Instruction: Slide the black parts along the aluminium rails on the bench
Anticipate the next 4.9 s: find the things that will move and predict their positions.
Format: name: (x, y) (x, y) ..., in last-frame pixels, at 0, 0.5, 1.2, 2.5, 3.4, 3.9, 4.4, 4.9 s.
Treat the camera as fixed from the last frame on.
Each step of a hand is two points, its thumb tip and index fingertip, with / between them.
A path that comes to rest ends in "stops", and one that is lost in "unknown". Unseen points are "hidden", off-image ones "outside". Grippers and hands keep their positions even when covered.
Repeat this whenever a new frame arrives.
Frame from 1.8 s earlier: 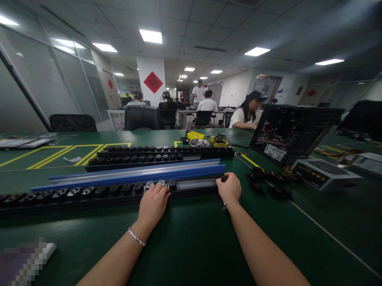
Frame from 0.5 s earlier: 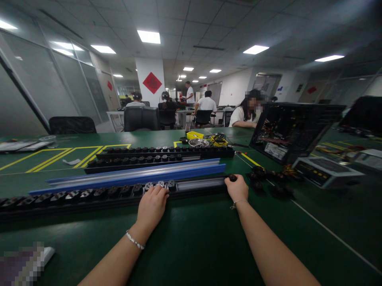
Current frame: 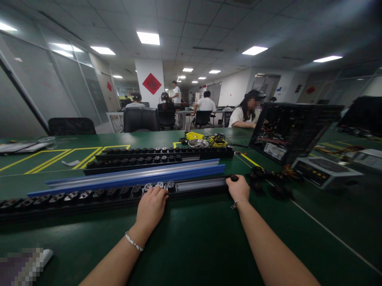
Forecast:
small black part: (235, 179) (238, 178) (250, 181) hidden hidden hidden hidden hidden
small black part: (171, 186) (171, 186) (171, 186) (172, 185) (176, 185) (179, 185) (181, 184) (182, 184)
right hand: (230, 179)/(234, 177) (233, 178)/(237, 177) (245, 181)/(251, 180) (168, 188)/(173, 179) (174, 186)/(177, 180) (177, 186)/(179, 181) (180, 185)/(181, 180) (181, 185)/(182, 180)

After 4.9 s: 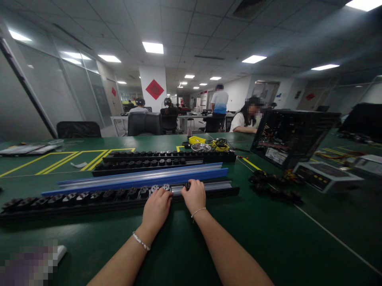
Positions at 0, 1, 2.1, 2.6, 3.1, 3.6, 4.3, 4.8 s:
small black part: (187, 186) (195, 185) (203, 185) (205, 188) (207, 190) (210, 188) (215, 184) (220, 184)
left hand: (169, 197)/(172, 196) (169, 198)/(172, 196) (169, 199)/(170, 196) (169, 203)/(170, 201) (169, 205)/(169, 203) (168, 204)/(170, 202) (166, 200)/(170, 198) (163, 201)/(170, 196)
right hand: (186, 187)/(187, 182) (193, 187)/(195, 181) (201, 186)/(204, 182) (203, 189)/(205, 185) (206, 191)/(207, 187) (208, 190)/(210, 186) (213, 186)/(215, 181) (217, 184)/(220, 181)

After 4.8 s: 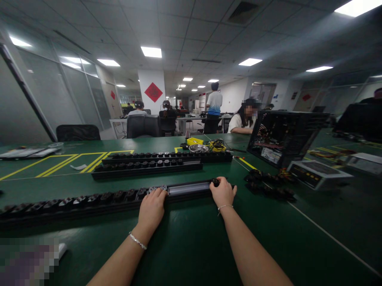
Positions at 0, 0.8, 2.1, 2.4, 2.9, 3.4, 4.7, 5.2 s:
small black part: (216, 183) (219, 182) (226, 181) (232, 180) (241, 181) (241, 182) hidden hidden
left hand: (160, 200)/(168, 195) (160, 199)/(166, 195) (161, 198)/(165, 194) (162, 198)/(165, 194) (161, 198)/(165, 194) (160, 199)/(164, 193) (153, 200)/(157, 196) (154, 200)/(158, 196)
right hand: (213, 183)/(216, 180) (217, 183)/(220, 180) (222, 182)/(226, 180) (227, 180)/(231, 180) (235, 181)/(239, 181) (238, 182)/(242, 182) (158, 191)/(165, 188) (163, 190)/(167, 188)

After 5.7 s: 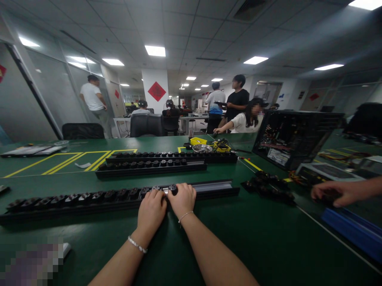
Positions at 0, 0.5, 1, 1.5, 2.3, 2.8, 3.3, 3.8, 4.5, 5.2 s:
small black part: (174, 189) (177, 188) (179, 188) (181, 188) (187, 187) (189, 187) (192, 187) (196, 187) (200, 187) (204, 186)
right hand: (171, 191)/(174, 188) (176, 190)/(178, 189) (177, 189)/(180, 189) (180, 189)/(183, 188) (186, 188)/(188, 188) (188, 188)/(190, 189) (190, 188)/(192, 188) (194, 187)/(196, 188) (198, 187)/(199, 187) (203, 186)/(204, 187)

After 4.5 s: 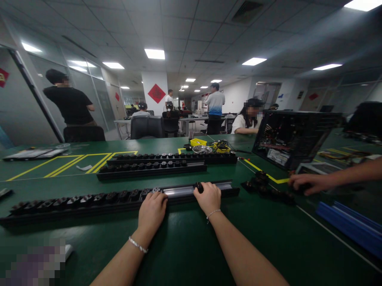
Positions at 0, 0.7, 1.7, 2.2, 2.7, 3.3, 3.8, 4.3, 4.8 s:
small black part: (199, 188) (204, 187) (206, 186) (209, 187) (212, 186) (216, 185) (219, 185) (222, 185) (226, 185)
right hand: (197, 188)/(199, 188) (202, 187)/(204, 188) (204, 187)/(206, 188) (207, 187)/(208, 188) (211, 186)/(212, 188) (214, 186)/(216, 187) (217, 185)/(218, 186) (220, 185)/(221, 185) (223, 185)/(225, 183)

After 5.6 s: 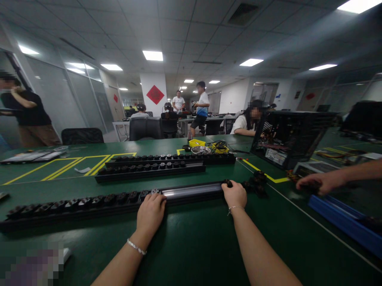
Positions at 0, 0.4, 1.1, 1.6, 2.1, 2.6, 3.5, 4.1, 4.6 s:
small black part: (229, 184) (231, 183) (239, 183) (247, 183) (246, 181) hidden hidden hidden hidden
small black part: (155, 191) (155, 191) (155, 191) (155, 191) (155, 191) (155, 191) (154, 193) (157, 193) (163, 192)
left hand: (164, 200)/(166, 199) (164, 201)/(166, 199) (164, 201)/(165, 200) (164, 201)/(166, 199) (157, 202)/(160, 199) (153, 204)/(153, 199) (149, 205)/(151, 204) (152, 203)/(153, 202) (153, 203)/(157, 200)
right hand: (226, 184)/(228, 182) (229, 184)/(231, 181) (237, 183)/(239, 181) (243, 185)/(247, 183) (243, 182)/(245, 177) (178, 192)/(177, 192) (153, 196)/(157, 190) (156, 196)/(160, 192) (161, 195)/(165, 190)

